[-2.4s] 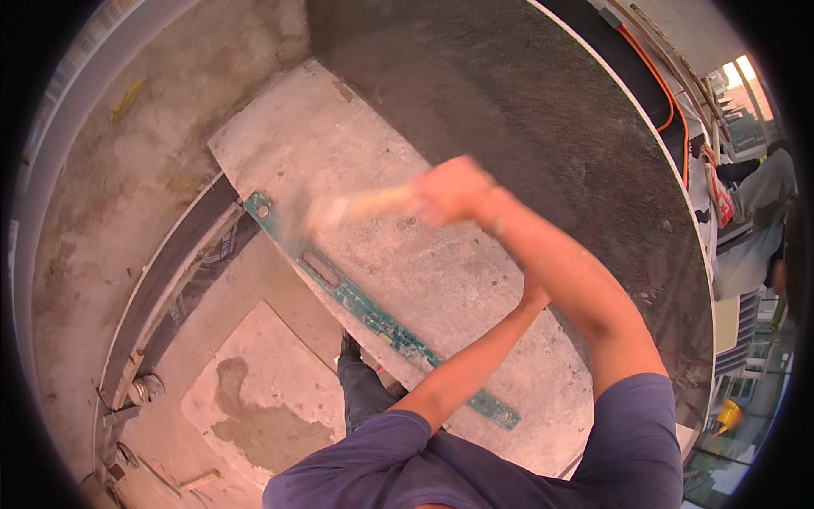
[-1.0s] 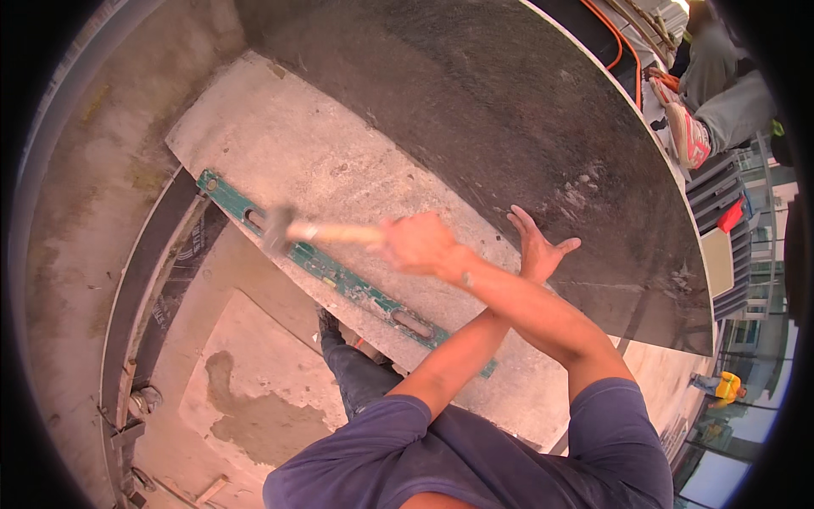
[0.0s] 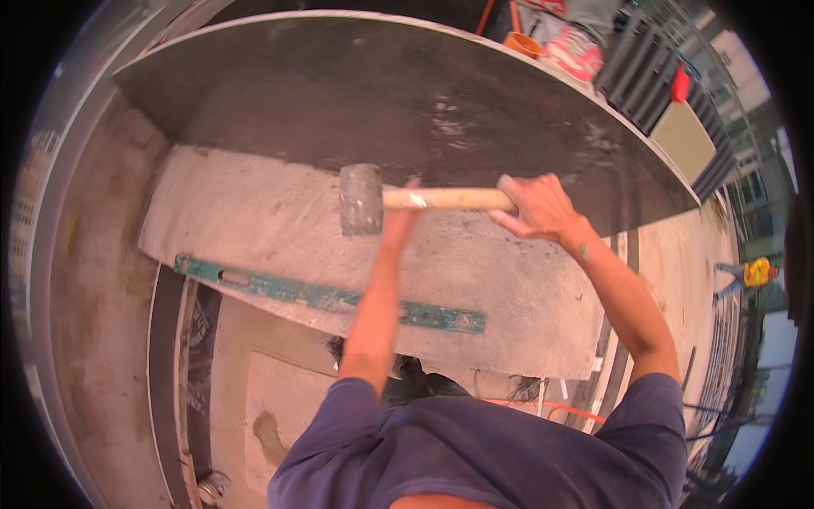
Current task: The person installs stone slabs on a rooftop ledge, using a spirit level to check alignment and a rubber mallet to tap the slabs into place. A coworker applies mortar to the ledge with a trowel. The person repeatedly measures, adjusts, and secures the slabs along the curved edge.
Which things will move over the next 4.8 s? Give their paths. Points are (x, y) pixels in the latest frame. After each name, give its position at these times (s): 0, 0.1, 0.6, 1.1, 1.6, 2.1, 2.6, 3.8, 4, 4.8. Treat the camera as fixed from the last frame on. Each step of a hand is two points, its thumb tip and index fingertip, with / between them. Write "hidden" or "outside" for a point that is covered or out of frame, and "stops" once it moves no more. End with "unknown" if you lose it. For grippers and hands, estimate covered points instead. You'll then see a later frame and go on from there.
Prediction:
rubber mallet with wooden handle: (407, 200) (451, 227) (504, 226) (498, 245) (498, 291) (501, 292) (500, 297) hidden hidden hidden
green spirit level: (324, 298) (324, 298) (324, 298) (324, 298) (313, 298) (211, 212) (189, 63) (192, 58) (180, 46) (176, 50)
left hand: (419, 189)/(413, 182) (387, 170)/(383, 176) (429, 139)/(383, 161) (366, 210)/(327, 199) (298, 278)/(278, 294) (195, 171)/(172, 182) (200, 52)/(174, 57) (221, 62)/(206, 62) (219, 63)/(206, 66) (212, 66)/(201, 67)
right hand: (496, 214)/(513, 194) (515, 240)/(530, 225) (545, 251)/(550, 249) (534, 274)/(543, 271) (513, 327)/(524, 321) (508, 296)/(519, 286) (512, 293)/(519, 290) (502, 284)/(513, 281) (496, 272)/(506, 267) (490, 264)/(500, 257)

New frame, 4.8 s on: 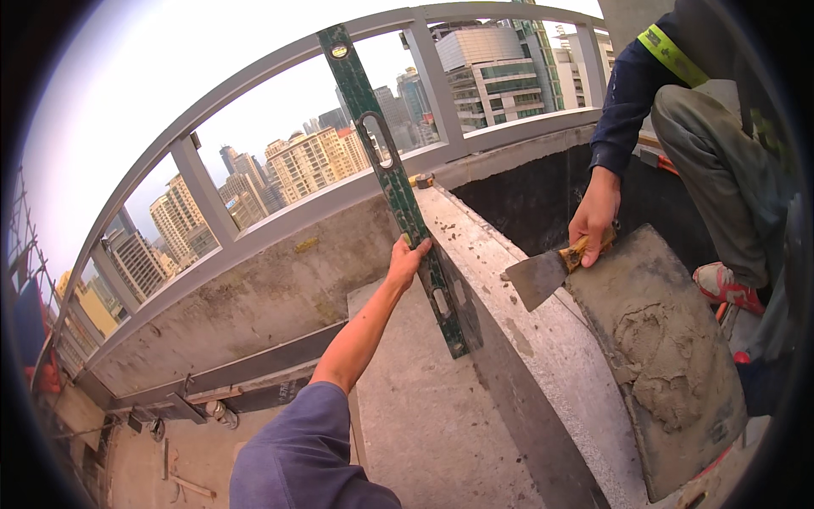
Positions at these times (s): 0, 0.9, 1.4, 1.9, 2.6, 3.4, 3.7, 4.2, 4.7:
light grey stone wedge: hidden hidden hidden hidden (551, 368) (548, 351) (553, 347) (561, 340) (587, 376)
left hand: (429, 240)/(425, 234) (424, 227)/(417, 222) (423, 227)/(417, 221) (419, 227)/(414, 226) (412, 223)/(409, 218) (408, 223)/(411, 213) (408, 223)/(410, 210) (409, 226)/(412, 212) (418, 228)/(414, 214)
right hand: outside outside outside outside (645, 497)/(655, 475) (554, 400)/(555, 391) (538, 387)/(548, 392) (584, 384)/(583, 365) (621, 477)/(644, 455)

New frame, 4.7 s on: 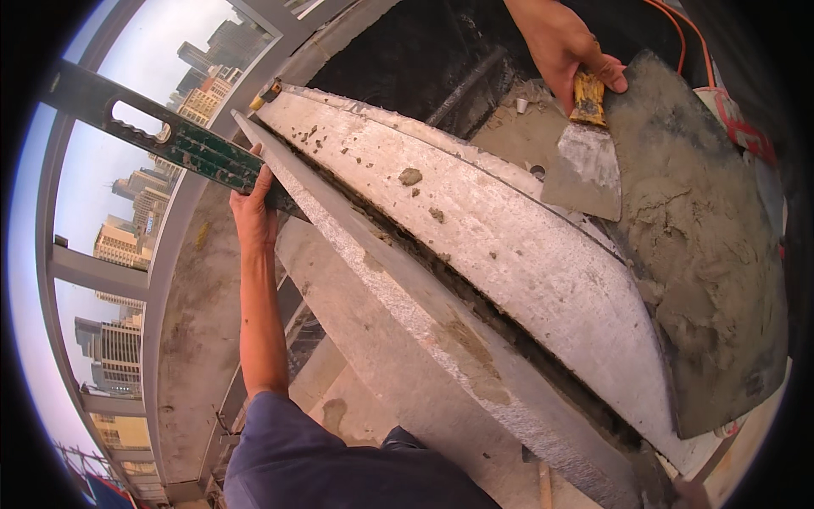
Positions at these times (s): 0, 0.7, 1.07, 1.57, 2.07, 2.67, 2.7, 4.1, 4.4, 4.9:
green spirit level: (229, 165) (249, 146) (273, 141) (270, 130) (268, 124) (266, 160) (264, 158) (242, 143) (242, 145) (255, 147)
light grey stone wedge: (616, 442) hidden (194, 142) (236, 107) (246, 100) (386, 335) (428, 349) (486, 349) (483, 352) (435, 372)
dark grey stone wedge: hidden hidden hidden hidden (247, 90) (436, 386) (474, 395) (495, 364) (492, 368) (444, 365)
left hand: (267, 167)/(259, 148) (280, 156)/(275, 143) (287, 152)/(285, 145) (271, 164)/(279, 153) (272, 164)/(271, 144) (278, 167)/(274, 147) (277, 168)/(275, 147) (282, 155)/(275, 146) stops
right hand: (664, 442)/(689, 415) outside/(712, 487) (242, 138)/(245, 101) (266, 107)/(260, 101) (253, 98)/(252, 92) (415, 362)/(439, 351) (449, 368)/(473, 361) (480, 338)/(491, 333) (472, 340)/(486, 335) (432, 370)/(444, 364)

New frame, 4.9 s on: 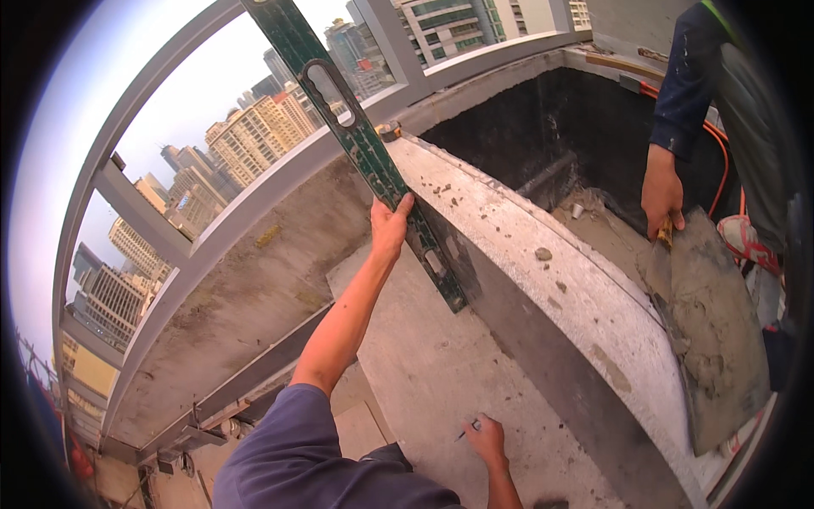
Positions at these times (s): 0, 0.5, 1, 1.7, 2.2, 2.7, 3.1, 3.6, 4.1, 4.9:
rubber mallet with wooden handle: (551, 505) (551, 505) (551, 505) (551, 505) (551, 505) (551, 505) (551, 505) (551, 505) (551, 505) outside
green spirit level: (384, 178) (391, 167) (396, 169) (393, 166) (387, 169) (387, 168) (375, 170) (372, 173) (382, 177) (360, 268)
light grey stone wedge: (468, 429) (446, 420) stops
left hand: (410, 196)/(399, 184) (418, 197)/(404, 181) (420, 196)/(404, 181) (419, 197)/(404, 180) (417, 198)/(401, 182) (417, 196)/(403, 181) (409, 197)/(398, 185) (407, 198)/(396, 186) (410, 196)/(397, 183) (356, 245)/(356, 237)
right hand: (465, 427)/(475, 424) (391, 306)/(410, 309) (420, 280)/(429, 279) (412, 300)/(421, 297) (386, 333)/(397, 331) (424, 325)/(443, 331) (534, 440)/(540, 438) (540, 496)/(558, 498) outside outside

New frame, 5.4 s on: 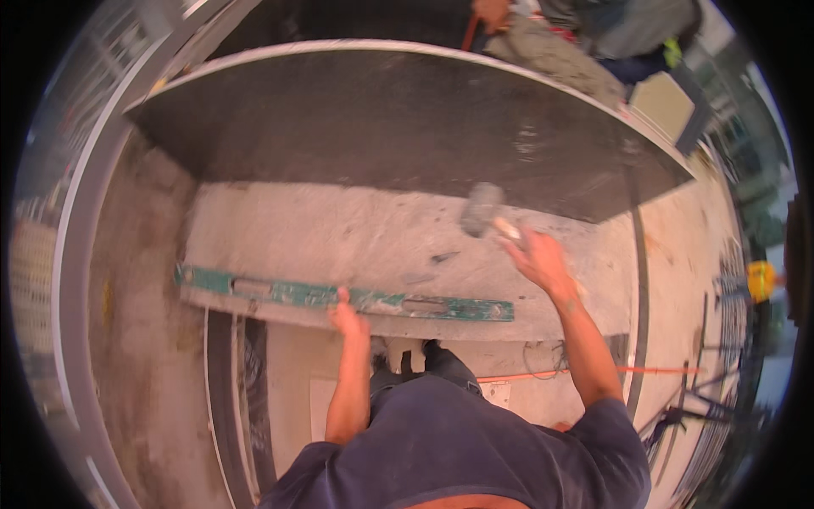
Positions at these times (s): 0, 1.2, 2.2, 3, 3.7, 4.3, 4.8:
rubber mallet with wooden handle: (504, 228) (439, 211) (436, 136) (232, 136) (224, 203) (229, 173) (276, 107)
left hand: (338, 286)/(333, 288) (354, 72)/(350, 114) (293, 85)/(295, 123) (324, 88)/(323, 96) (344, 88)/(349, 98) (344, 83)/(312, 97) (333, 104)/(296, 107)
right hand: (502, 241)/(516, 232) (435, 221)/(455, 191) (429, 142)/(459, 143) (231, 147)/(250, 124) (226, 204)/(228, 175) (224, 178)/(230, 149) (283, 116)/(302, 101)

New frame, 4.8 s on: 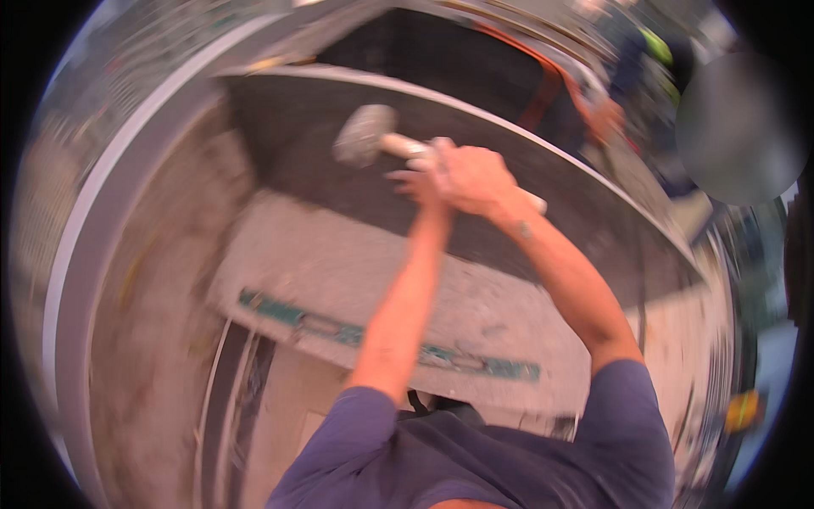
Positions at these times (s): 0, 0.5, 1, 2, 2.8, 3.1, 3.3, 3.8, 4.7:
rubber mallet with wooden handle: (410, 150) (595, 268) (599, 328) (623, 281) (620, 281) (618, 277) (611, 281) (547, 318) (539, 325)
green spirit level: (379, 344) (379, 344) (379, 344) (379, 344) (379, 344) (379, 344) (383, 347) (372, 354) (332, 150)
left hand: (436, 161)/(400, 151) (570, 191)/(486, 191) (575, 184)/(493, 197) (604, 222)/(534, 213) (604, 224)/(535, 216) (565, 259)/(519, 227) (407, 338)/(375, 362) (395, 336)/(382, 348) (446, 153)/(422, 139)
right hand: (429, 166)/(447, 158) (597, 282)/(613, 283) (610, 326)/(620, 303) (624, 293)/(629, 294) (624, 291)/(630, 286) (619, 288)/(623, 283) (611, 291)/(614, 286) (552, 329)/(550, 335) (545, 331)/(543, 338)

